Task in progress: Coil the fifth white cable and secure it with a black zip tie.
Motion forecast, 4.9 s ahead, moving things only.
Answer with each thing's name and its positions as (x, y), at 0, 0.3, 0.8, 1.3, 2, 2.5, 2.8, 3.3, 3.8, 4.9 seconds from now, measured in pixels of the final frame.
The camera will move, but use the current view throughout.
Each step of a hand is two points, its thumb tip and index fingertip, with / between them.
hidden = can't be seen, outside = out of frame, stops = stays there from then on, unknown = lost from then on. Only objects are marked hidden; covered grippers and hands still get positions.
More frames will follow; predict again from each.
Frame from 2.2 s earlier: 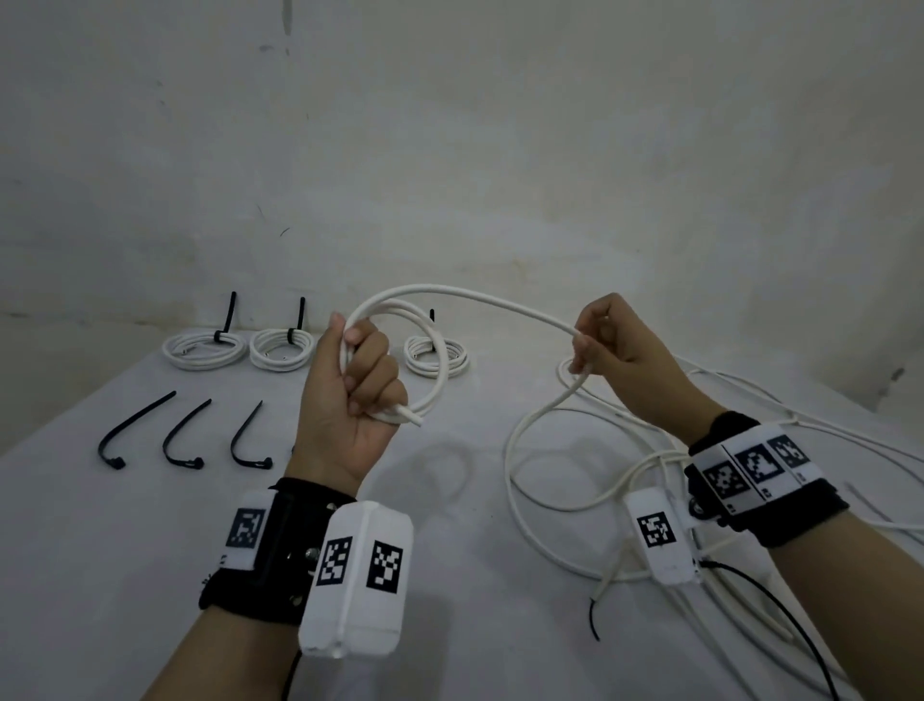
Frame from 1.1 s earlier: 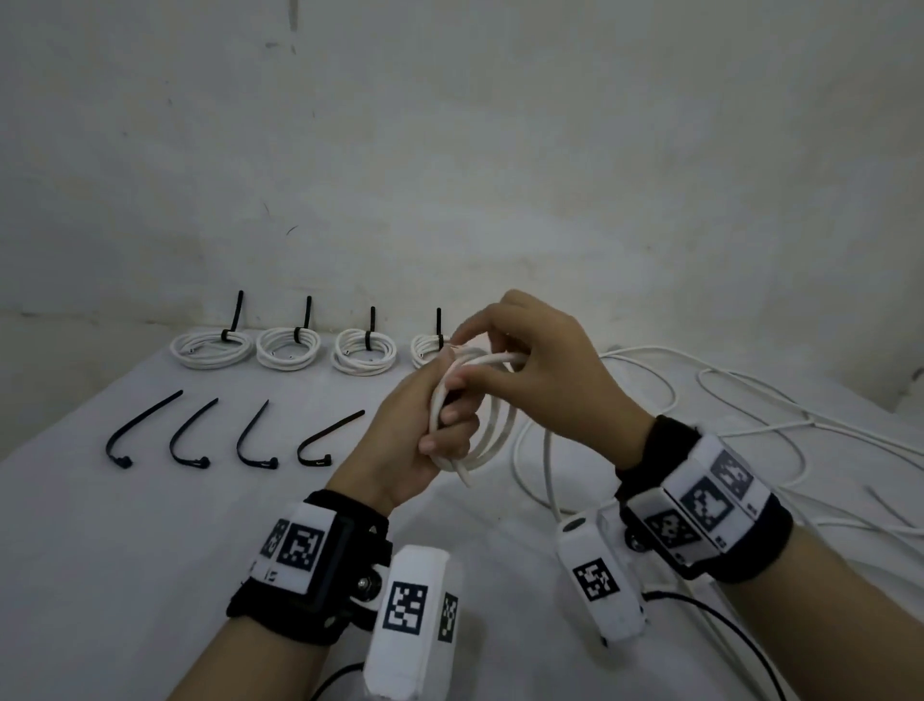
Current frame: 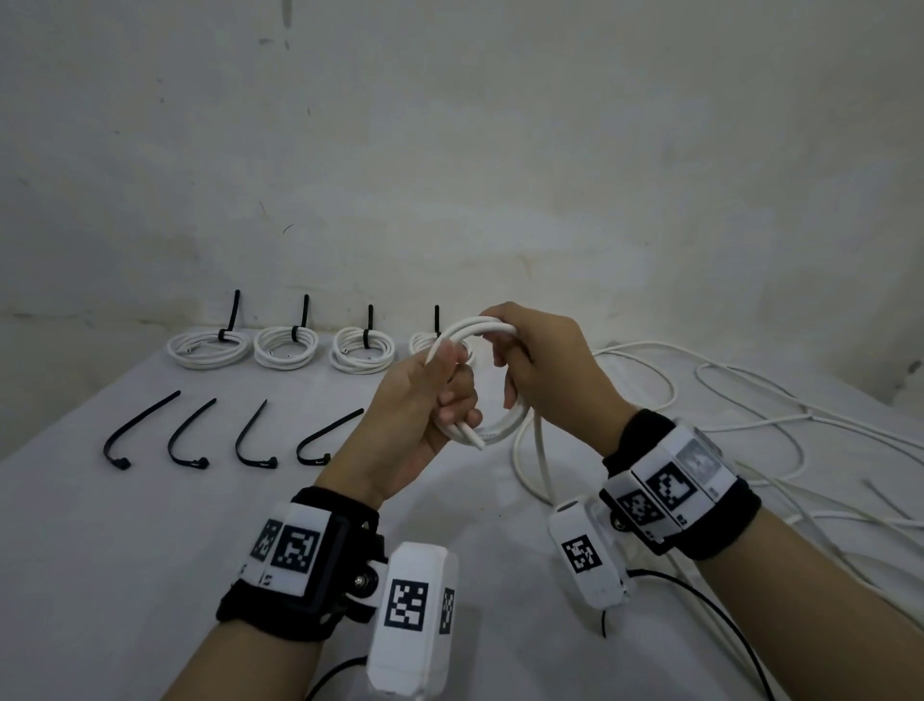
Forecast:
white cable (fifth coil): (478, 380) (479, 381) (399, 343) (373, 338) (438, 362) (460, 405) (429, 379) (436, 382) (443, 377) (470, 403)
left hand: (448, 313)/(464, 363) (429, 322)/(434, 367) (341, 314)/(351, 350) (312, 312)/(325, 346) (420, 325)/(448, 345) (461, 360)/(462, 384) (414, 335)/(418, 357) (416, 337)/(422, 363) (399, 329)/(412, 363) (461, 347)/(490, 379)
right hand: (510, 337)/(481, 341) (491, 339)/(478, 341) (556, 411)/(537, 386) (580, 388)/(568, 372) (493, 378)/(449, 390) (484, 374)/(488, 371) (573, 419)/(582, 424) (595, 343)/(591, 349) (605, 275)/(608, 282) (477, 396)/(492, 383)

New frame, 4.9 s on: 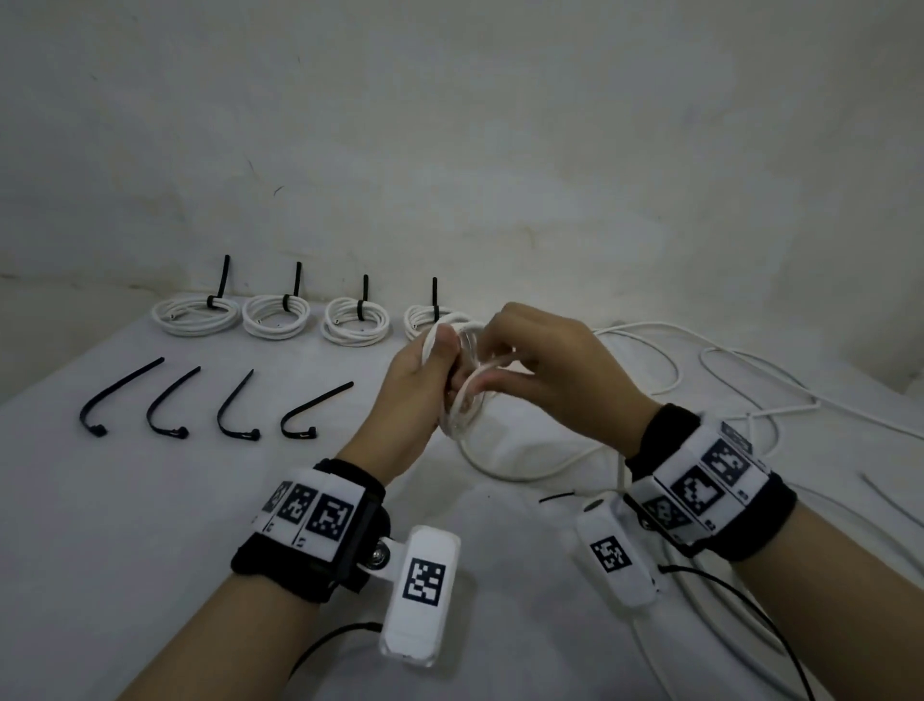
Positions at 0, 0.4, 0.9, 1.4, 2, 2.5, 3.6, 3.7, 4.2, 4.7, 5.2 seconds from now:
white cable (fifth coil): (459, 379) (485, 394) (472, 377) (485, 360) (442, 338) (427, 330) (411, 316) (405, 314) (390, 326) (475, 396) (496, 412)
left hand: (451, 318)/(482, 353) (454, 319)/(481, 372) (472, 362)/(450, 364) (457, 328)/(471, 328) (404, 303)/(413, 331) (380, 298)/(389, 325) (351, 282)/(369, 312) (343, 280)/(360, 310) (345, 289)/(363, 313) (461, 320)/(486, 363) (496, 363)/(477, 386)
right hand: (466, 372)/(484, 357) (470, 348)/(484, 329) (500, 364)/(484, 344) (514, 333)/(499, 335) (591, 304)/(606, 317) (573, 348)/(585, 360) (635, 243)/(619, 239) (628, 283)/(610, 274) (585, 388)/(541, 407) (463, 362)/(471, 352) (502, 313)/(512, 313)

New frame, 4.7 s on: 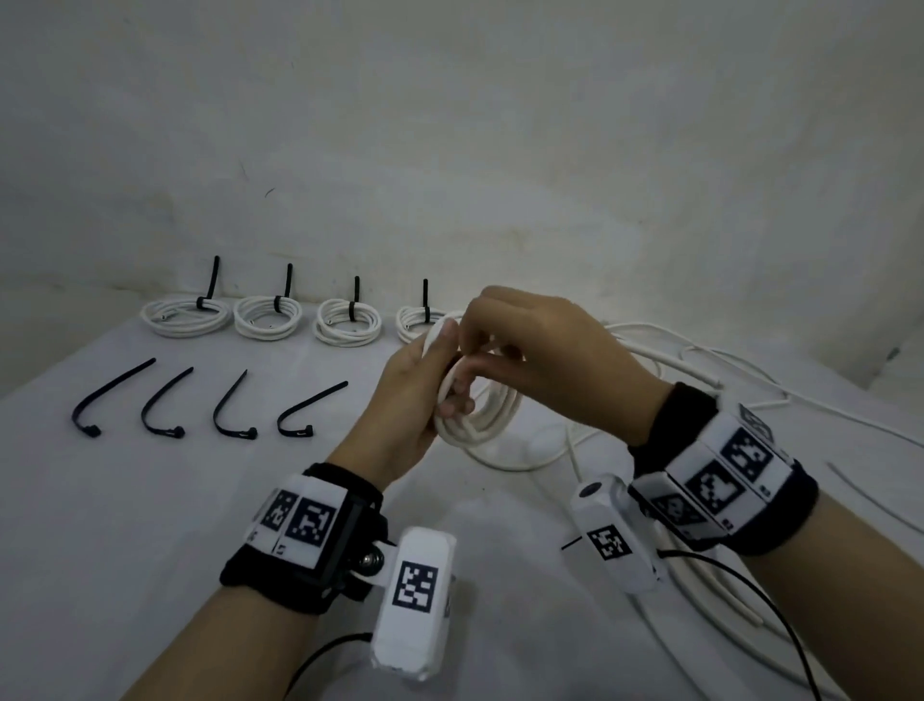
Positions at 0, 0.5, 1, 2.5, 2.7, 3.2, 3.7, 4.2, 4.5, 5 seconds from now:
white cable (fifth coil): (474, 390) (494, 405) (483, 391) (482, 391) (476, 386) (457, 366) (449, 364) (443, 361) (448, 374) (456, 386)
left hand: (458, 318)/(483, 359) (493, 359)/(475, 381) (484, 339)/(461, 363) (459, 328)/(484, 335) (452, 326)/(480, 332) (428, 305)/(453, 301) (422, 296)/(433, 274) (424, 303)/(430, 289) (428, 320)/(432, 304) (445, 336)/(448, 313)
right hand: (462, 358)/(470, 349) (499, 311)/(507, 311) (479, 372)/(480, 323) (536, 343)/(541, 356) (519, 342)/(508, 328) (507, 327)/(486, 312) (473, 343)/(480, 328) (470, 316)/(478, 334) (479, 329)/(474, 342) (508, 325)/(473, 359)

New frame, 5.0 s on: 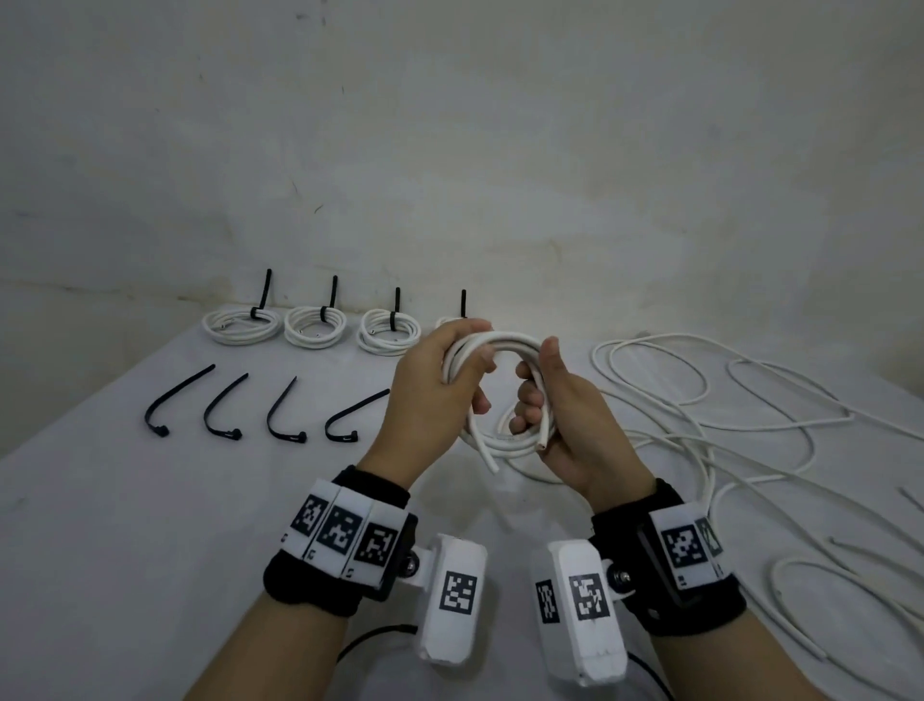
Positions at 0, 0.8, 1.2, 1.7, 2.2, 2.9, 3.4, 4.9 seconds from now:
white cable (fifth coil): (500, 396) (513, 405) (537, 394) (520, 397) (536, 397) (515, 401) (521, 409) (514, 432)
black zip tie: (348, 411) (360, 407) (470, 378) (519, 374) (545, 357) (537, 312) (540, 322) (528, 327)
left hand: (489, 347)/(491, 325) (332, 400)/(331, 397) (458, 394)/(470, 402) (508, 392)/(496, 384) (528, 374)/(526, 385) (522, 337)/(526, 320) (528, 347)/(518, 308) (521, 361)/(515, 343)
right hand: (553, 337)/(516, 369) (564, 339)/(541, 380) (588, 338)/(564, 370) (549, 342)/(529, 380) (557, 342)/(531, 357) (540, 340)/(510, 329) (540, 321)/(548, 315) (532, 274)/(544, 279)

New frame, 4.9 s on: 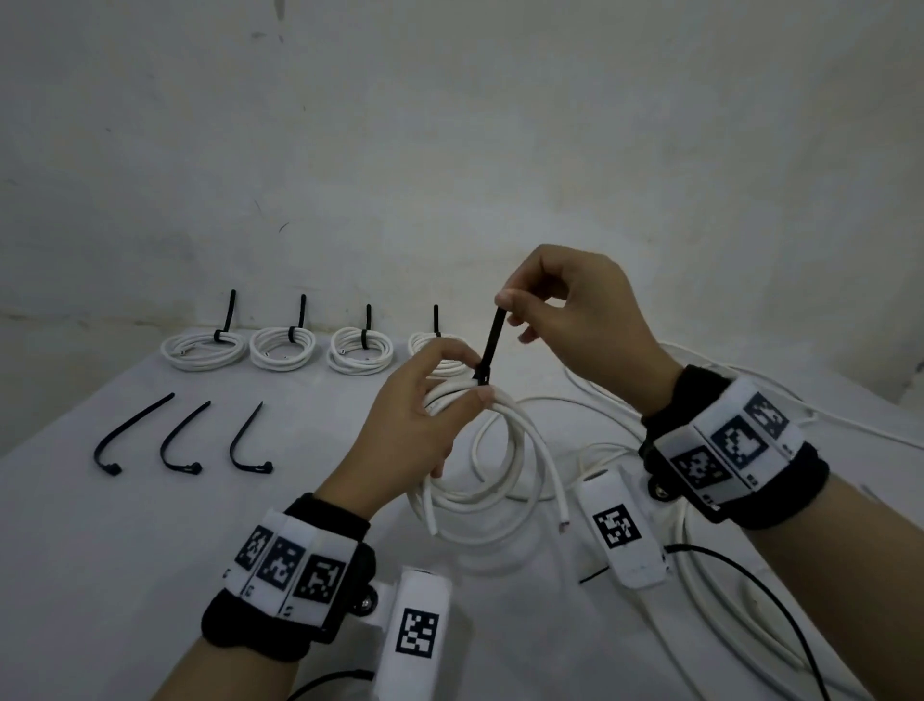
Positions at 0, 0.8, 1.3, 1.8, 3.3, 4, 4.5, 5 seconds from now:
white cable (fifth coil): (484, 455) (475, 424) (478, 390) (455, 386) (479, 370) (471, 380) (472, 381) (478, 390)
black zip tie: (489, 351) (444, 328) (426, 326) (403, 313) (479, 281) (465, 289) (463, 288) (475, 300)
left hand: (488, 382)/(482, 364) (451, 354)/(455, 347) (456, 354)/(472, 372) (427, 341)/(439, 369) (467, 406)/(458, 343) (479, 414)/(450, 329) (470, 394)/(447, 335) (485, 397)/(460, 330)
right hand: (496, 292)/(507, 299) (489, 365)/(505, 362) (509, 328)/(530, 349) (484, 350)/(505, 358) (512, 374)/(523, 312) (491, 390)/(507, 335) (492, 398)/(508, 334) (495, 400)/(514, 348)

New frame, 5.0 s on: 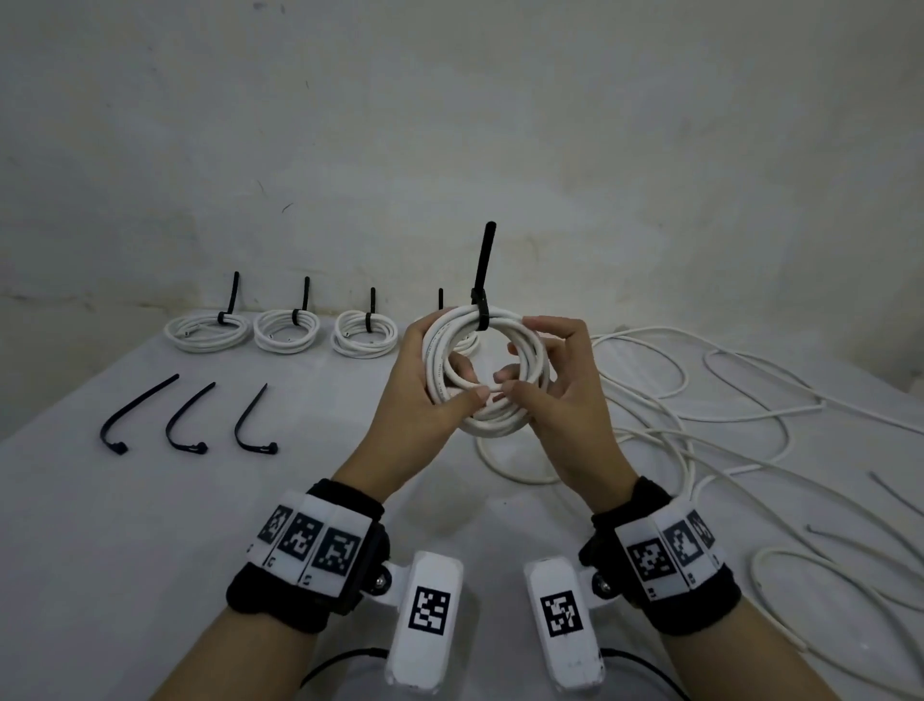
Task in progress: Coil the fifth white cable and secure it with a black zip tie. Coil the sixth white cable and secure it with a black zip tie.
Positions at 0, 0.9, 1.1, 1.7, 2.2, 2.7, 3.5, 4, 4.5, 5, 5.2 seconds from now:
white cable (fifth coil): (485, 370) (469, 341) (441, 340) (413, 363) (450, 386) (463, 392) stops
black zip tie: (482, 280) (477, 256) (453, 257) (420, 319) (449, 345) (458, 355) stops
long loose white cable: (808, 396) (808, 396) (808, 396) (808, 396) (808, 396) (808, 396) (808, 396) (767, 391) (769, 344) (829, 331) (808, 385)
left hand: (491, 378)/(466, 311) (435, 328)/(451, 327) (410, 327)/(427, 320) (389, 345)/(405, 341) (464, 382)/(412, 364) (477, 393)/(440, 372) (651, 418)/(654, 419) (739, 393)/(754, 399) (656, 303)/(666, 325) (597, 404)/(597, 378) (615, 472)/(560, 482)
right hand: (501, 382)/(521, 329) (524, 308)/(506, 284) (495, 308)/(479, 287) (468, 436)/(465, 417) (499, 423)/(496, 410) (501, 427)/(504, 407) (799, 468)/(795, 450) (846, 393)/(838, 391) (913, 441)/(916, 453) (896, 393)/(897, 402) (884, 422)/(900, 437)

